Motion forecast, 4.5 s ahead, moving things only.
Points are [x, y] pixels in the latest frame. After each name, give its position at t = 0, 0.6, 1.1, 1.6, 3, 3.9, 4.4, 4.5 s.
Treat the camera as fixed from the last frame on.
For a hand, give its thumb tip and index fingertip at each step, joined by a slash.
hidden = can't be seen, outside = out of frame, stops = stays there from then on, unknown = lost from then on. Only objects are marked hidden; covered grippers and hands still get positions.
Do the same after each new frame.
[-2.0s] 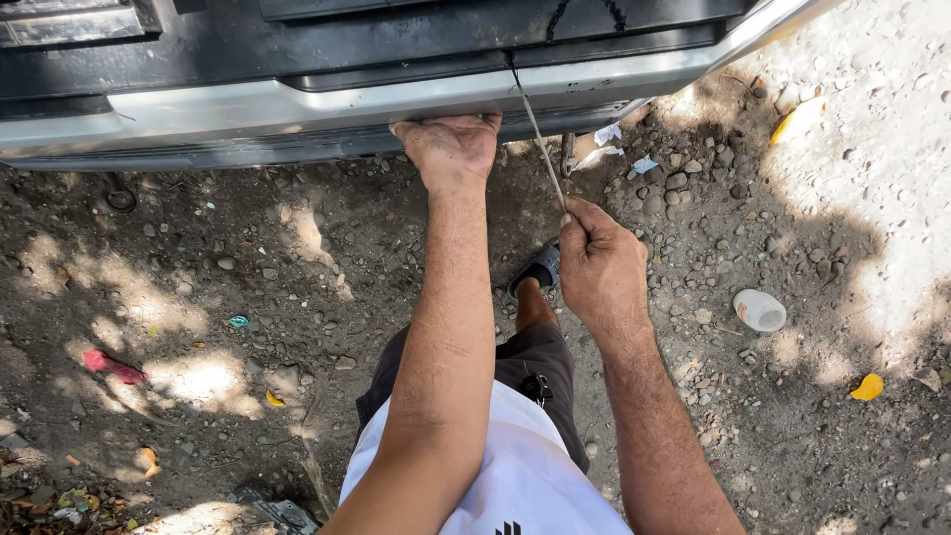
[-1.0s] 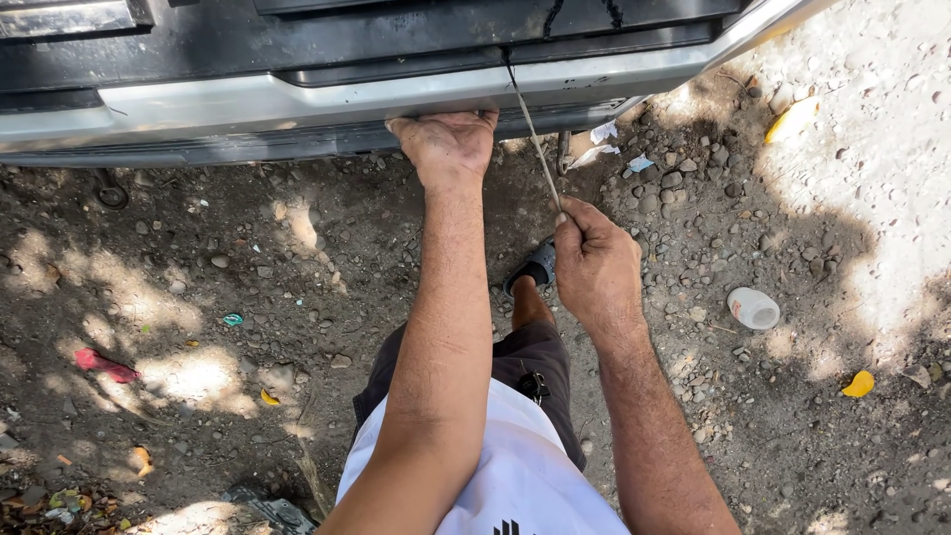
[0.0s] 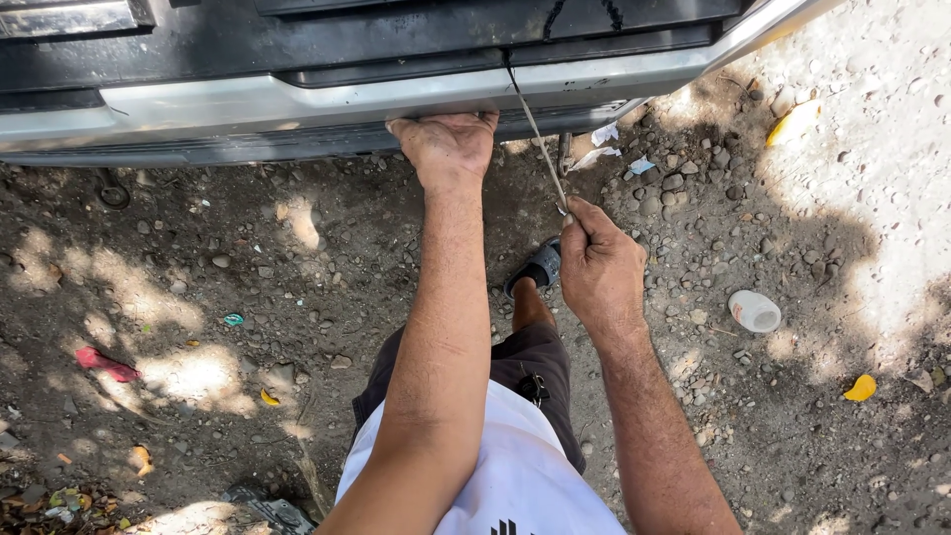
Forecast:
thin metal rod: [541, 143] [544, 136] [541, 132] [539, 132] [548, 119] [551, 115] stops
right hand: [572, 221]/[570, 202] [578, 214]/[578, 192] [578, 202]/[576, 179] [580, 199]/[575, 181] [594, 179]/[597, 161] [607, 174]/[617, 162] stops

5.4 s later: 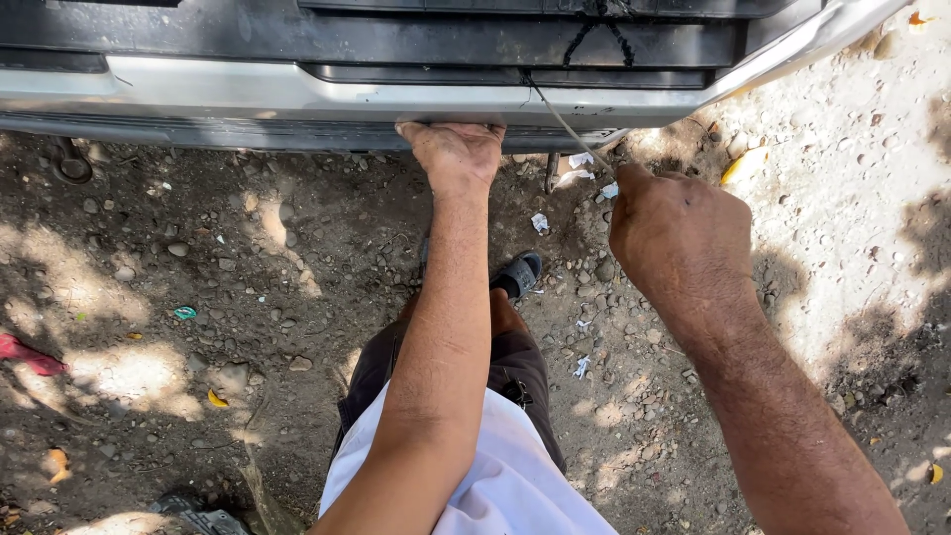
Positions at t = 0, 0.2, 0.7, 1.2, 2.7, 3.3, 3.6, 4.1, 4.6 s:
right hand: [627, 189]/[632, 186] [625, 193]/[632, 184] [630, 194]/[637, 186] [624, 197]/[630, 192] [624, 210]/[625, 189] [624, 209]/[627, 184] [619, 206]/[623, 187] [622, 206]/[624, 185] [641, 199]/[641, 182]

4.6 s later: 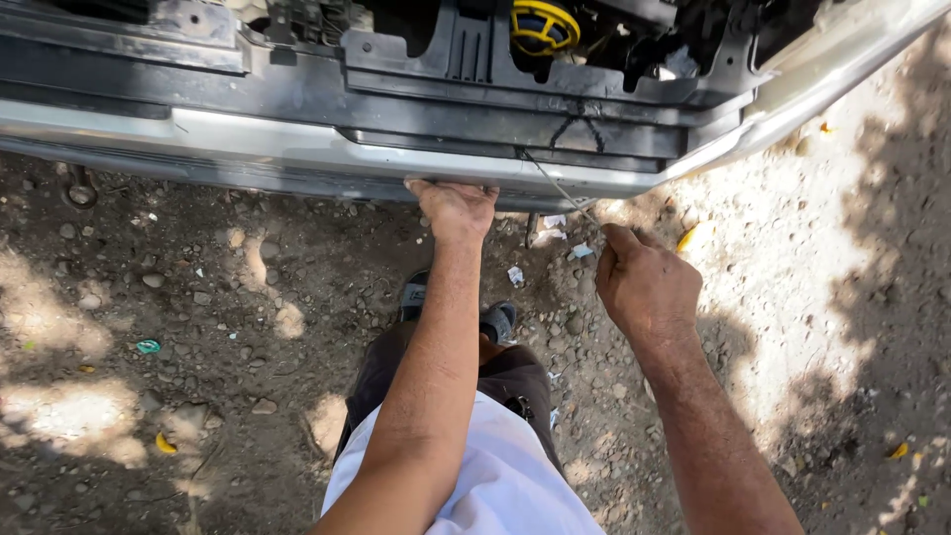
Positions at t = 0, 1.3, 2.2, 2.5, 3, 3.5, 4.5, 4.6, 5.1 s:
thin metal rod: [565, 193] [582, 181] [585, 181] [585, 177] outside outside outside outside outside
left hand: [407, 183]/[444, 157] [399, 177]/[436, 150] [398, 177]/[434, 153] [396, 175]/[432, 154] [382, 154]/[420, 119] [391, 170]/[426, 137] [389, 167]/[441, 143] stops
right hand: [608, 244]/[607, 231] [638, 203]/[632, 193] [646, 203]/[640, 190] [647, 202]/[639, 189] outside outside outside outside outside

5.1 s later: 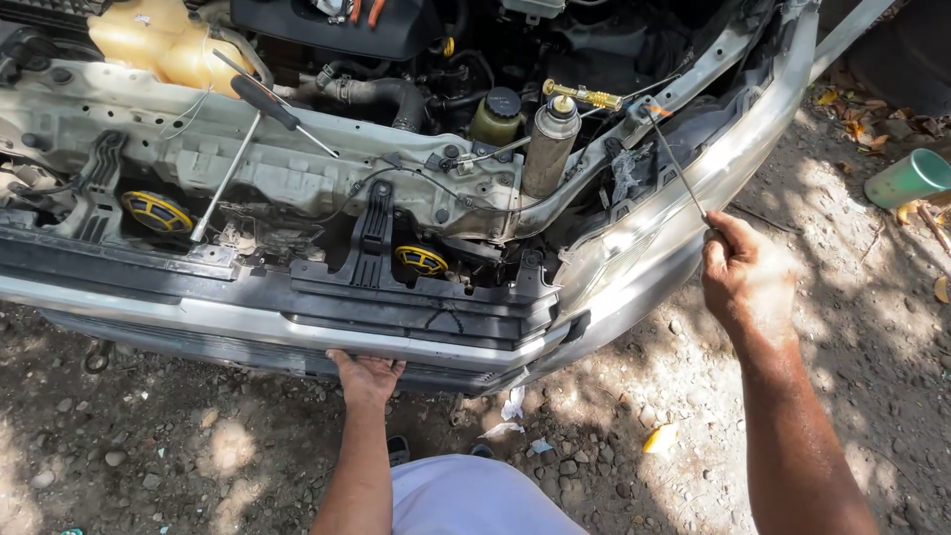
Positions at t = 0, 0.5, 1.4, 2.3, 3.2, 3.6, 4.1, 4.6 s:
right hand: [712, 237]/[712, 215] [728, 233]/[725, 212] [729, 232]/[728, 211] [733, 231]/[728, 211] [729, 230]/[727, 209] [726, 220]/[724, 199] [727, 221]/[724, 205] [726, 221]/[724, 208]

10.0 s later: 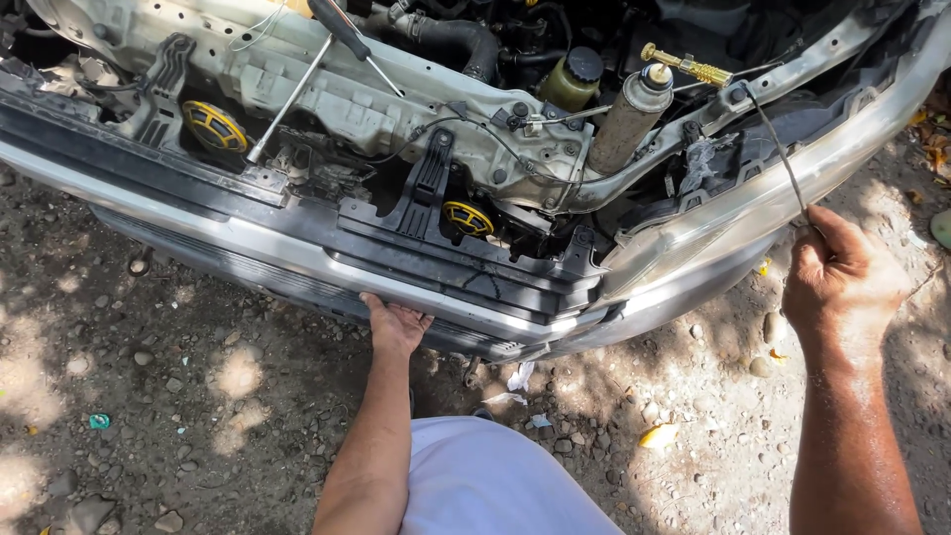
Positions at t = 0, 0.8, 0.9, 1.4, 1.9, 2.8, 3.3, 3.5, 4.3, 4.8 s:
thin metal rod: [783, 155] [784, 153] [783, 152] [601, 256] [481, 325] [480, 315] stops
left hand: [361, 297]/[407, 285] [359, 295]/[405, 286] [359, 295]/[405, 286] [368, 302]/[411, 289] [375, 310]/[413, 299] [380, 312]/[418, 303] [383, 311]/[419, 304] [383, 311]/[418, 305] [377, 307]/[413, 300] [383, 310]/[424, 307]
right hand: [812, 236]/[815, 219] [811, 240]/[813, 223] [812, 241]/[814, 222] [668, 325]/[660, 307] [532, 361]/[525, 347] [526, 339]/[520, 329] [533, 338]/[529, 327] stops

